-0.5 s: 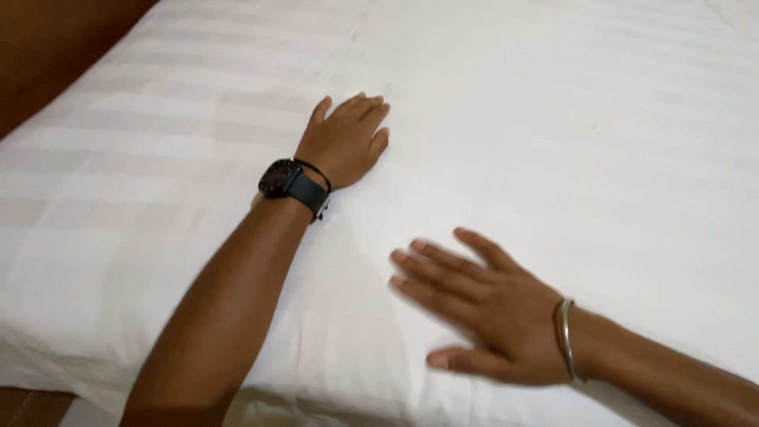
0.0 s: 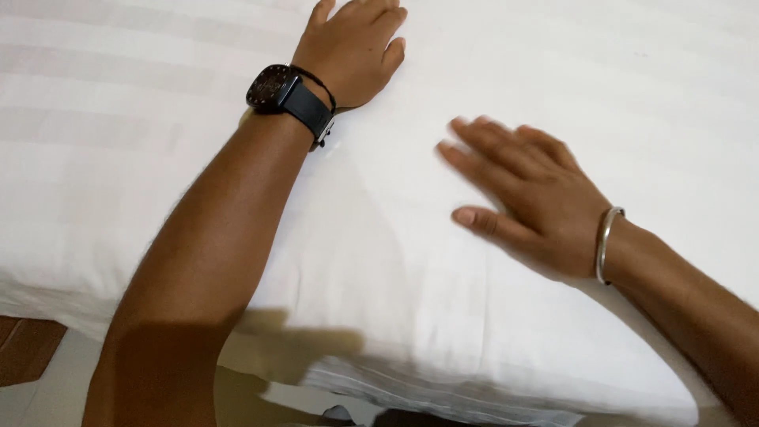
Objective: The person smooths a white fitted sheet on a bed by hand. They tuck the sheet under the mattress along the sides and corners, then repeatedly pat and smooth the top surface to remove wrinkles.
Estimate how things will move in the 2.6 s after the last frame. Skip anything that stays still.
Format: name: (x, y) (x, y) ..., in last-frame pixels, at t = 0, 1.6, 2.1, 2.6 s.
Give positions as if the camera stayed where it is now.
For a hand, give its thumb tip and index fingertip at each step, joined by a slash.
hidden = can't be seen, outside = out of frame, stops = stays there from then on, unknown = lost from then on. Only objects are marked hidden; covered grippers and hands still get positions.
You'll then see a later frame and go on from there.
left hand: (395, 40)/(399, 13) (583, 265)/(606, 211) (631, 208)/(656, 163) (633, 162)/(643, 117)

